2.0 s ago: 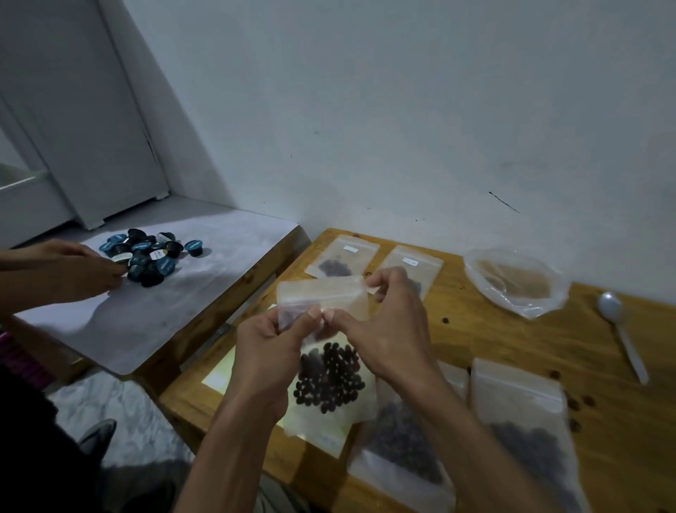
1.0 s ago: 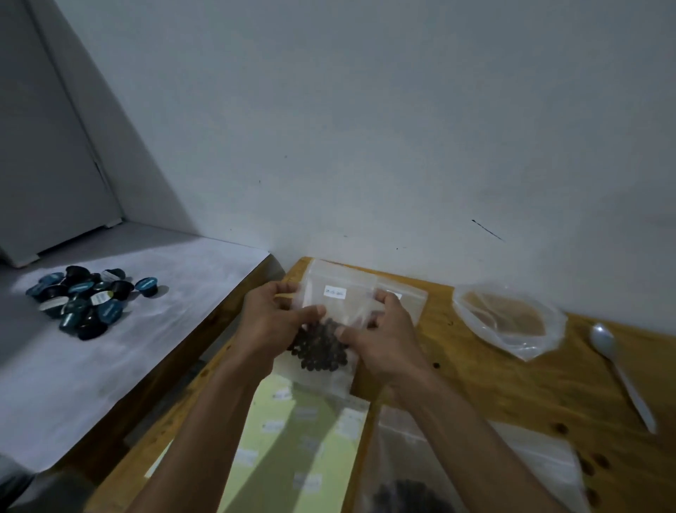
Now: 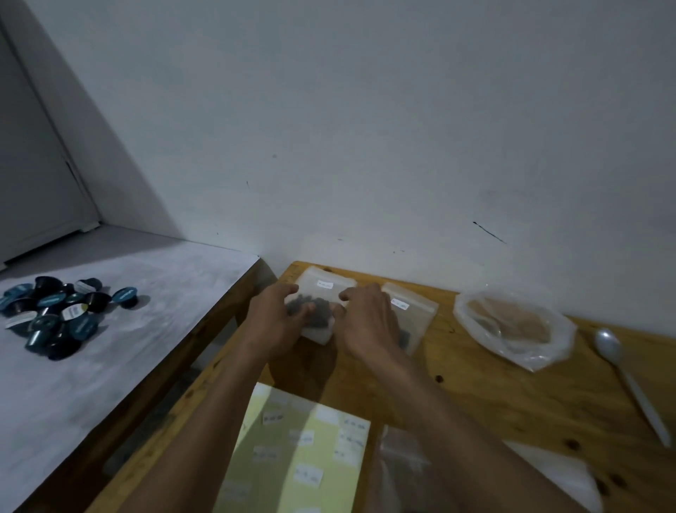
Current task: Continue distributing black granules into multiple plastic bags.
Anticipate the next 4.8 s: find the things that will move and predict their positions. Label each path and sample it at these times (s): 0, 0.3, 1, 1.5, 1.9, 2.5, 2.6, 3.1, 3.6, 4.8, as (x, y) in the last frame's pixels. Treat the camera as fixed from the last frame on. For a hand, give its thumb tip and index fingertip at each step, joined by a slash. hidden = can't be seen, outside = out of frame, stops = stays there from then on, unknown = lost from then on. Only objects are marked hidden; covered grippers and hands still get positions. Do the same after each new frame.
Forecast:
translucent zip pouch of coffee beans: (560, 484) (560, 484) outside (521, 489) (265, 465) (193, 491) (192, 492) (239, 494) (291, 499) (385, 342)
small white sticker label: hidden hidden hidden hidden hidden hidden hidden (263, 421) (286, 413) (388, 306)
left hand: (312, 301)/(296, 282) (365, 359)/(345, 329) (543, 500)/(513, 464) (542, 442)/(541, 443) (199, 410)/(228, 409) (115, 420)/(145, 438) (117, 422)/(144, 438) (188, 411)/(214, 422) (274, 433)/(282, 414) (394, 335)/(350, 287)
right hand: (335, 302)/(341, 290) (399, 364)/(401, 353) (584, 512)/(590, 452) (593, 436)/(625, 404) (362, 413)/(365, 438) (307, 432)/(322, 451) (311, 430)/(323, 450) (240, 437)/(253, 458) (289, 419)/(293, 446) (393, 332)/(426, 305)

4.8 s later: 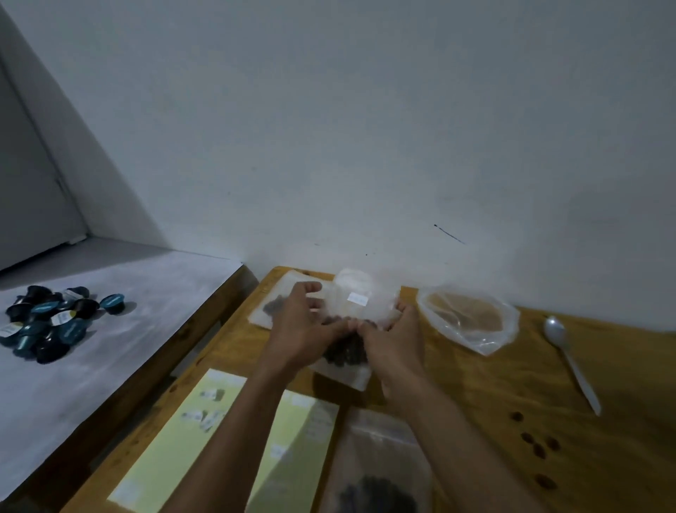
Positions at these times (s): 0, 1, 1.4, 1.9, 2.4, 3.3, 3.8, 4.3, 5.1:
translucent zip pouch of coffee beans: (354, 330) (356, 313) stops
translucent zip pouch of coffee beans: (378, 487) (378, 487) (378, 487) (378, 506) (298, 449) (105, 463) (157, 456) (195, 463) (228, 397)
small white sticker label: hidden hidden hidden hidden hidden (258, 397) (172, 398) (200, 394) (239, 341)
left hand: (358, 321)/(321, 281) (349, 312)/(336, 290) (370, 421)/(342, 398) (383, 437)/(357, 411) (272, 381)/(292, 374) (70, 402)/(96, 405) (122, 391)/(155, 401) (181, 398)/(201, 402) (226, 344)/(229, 354)
right hand: (359, 320)/(389, 296) (360, 315)/(378, 294) (391, 428)/(401, 396) (408, 432)/(411, 400) (334, 369)/(342, 349) (254, 392)/(275, 400) (169, 389)/(187, 410) (193, 383)/(204, 397) (235, 374)/(260, 329)

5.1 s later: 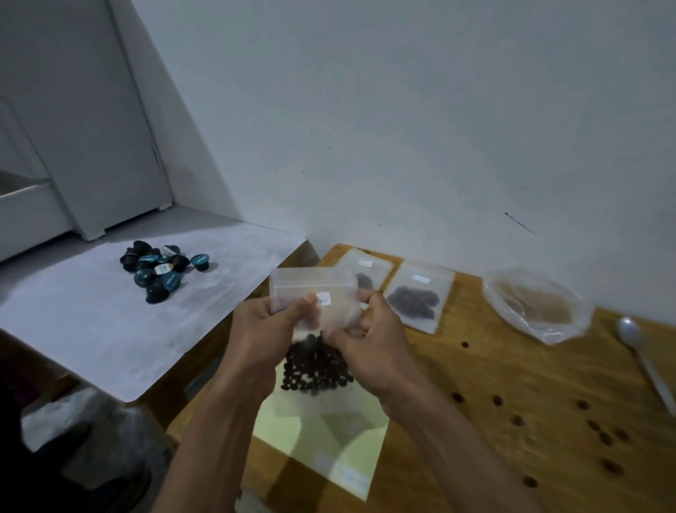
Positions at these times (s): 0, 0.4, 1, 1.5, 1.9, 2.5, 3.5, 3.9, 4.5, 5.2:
translucent zip pouch of coffee beans: (316, 344) (355, 271) stops
small white sticker label: (323, 299) (361, 244) (366, 258) stops
left hand: (317, 298)/(319, 307) (352, 272)/(328, 243) (354, 267)/(344, 257) (385, 285)/(372, 273) (438, 376)/(426, 359) (440, 391)/(430, 372) (438, 389)/(427, 367) (437, 390)/(429, 372) (437, 390)/(427, 368) (438, 390)/(430, 373)
right hand: (324, 324)/(346, 289) (361, 260)/(396, 238) (373, 265)/(377, 262) (490, 309)/(486, 313) (518, 419)/(514, 414) (516, 439)/(522, 420) (529, 385)/(521, 389) (580, 397)/(557, 390) (528, 401)/(534, 415) (472, 369)/(472, 379)

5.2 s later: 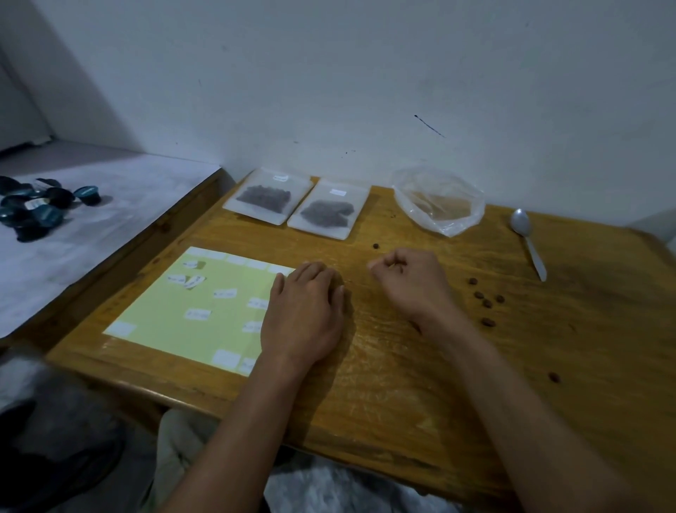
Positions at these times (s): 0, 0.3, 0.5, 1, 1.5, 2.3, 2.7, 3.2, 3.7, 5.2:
handful of loose coffee beans: (484, 299) (484, 299) (484, 299) (484, 299) (484, 299) (484, 299) (484, 299) (505, 299) (521, 290) (531, 312)
left hand: (341, 284)/(338, 274) (341, 284)/(337, 269) (340, 284)/(336, 272) (361, 288)/(352, 277) (456, 287)/(443, 267) (456, 290)/(440, 264) stops
right hand: (372, 260)/(373, 270) (389, 237)/(386, 251) (371, 237)/(372, 247) (409, 249)/(407, 254) (517, 289)/(510, 291) (483, 265)/(483, 274) (478, 272)/(485, 282) (481, 287)/(483, 290) (500, 272)/(497, 286) (503, 304)/(505, 311)

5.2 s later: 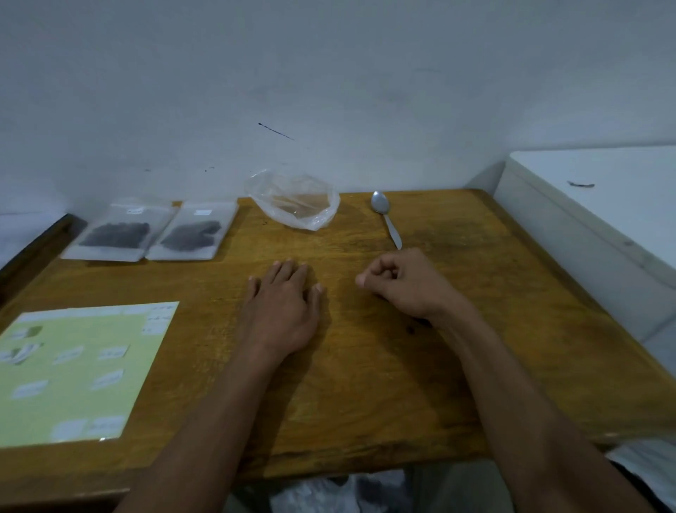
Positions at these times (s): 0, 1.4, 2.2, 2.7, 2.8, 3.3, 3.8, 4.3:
handful of loose coffee beans: (386, 279) (672, 439) outside hidden hidden hidden hidden hidden
left hand: (320, 282)/(307, 261) (523, 348)/(503, 319) outside outside outside (552, 339)/(530, 304) (282, 235)/(256, 210) (266, 178)/(262, 169)
right hand: (357, 280)/(362, 286) (665, 392)/outside outside outside outside (620, 355)/(625, 342) (339, 241)/(342, 228) (340, 187)/(346, 180)

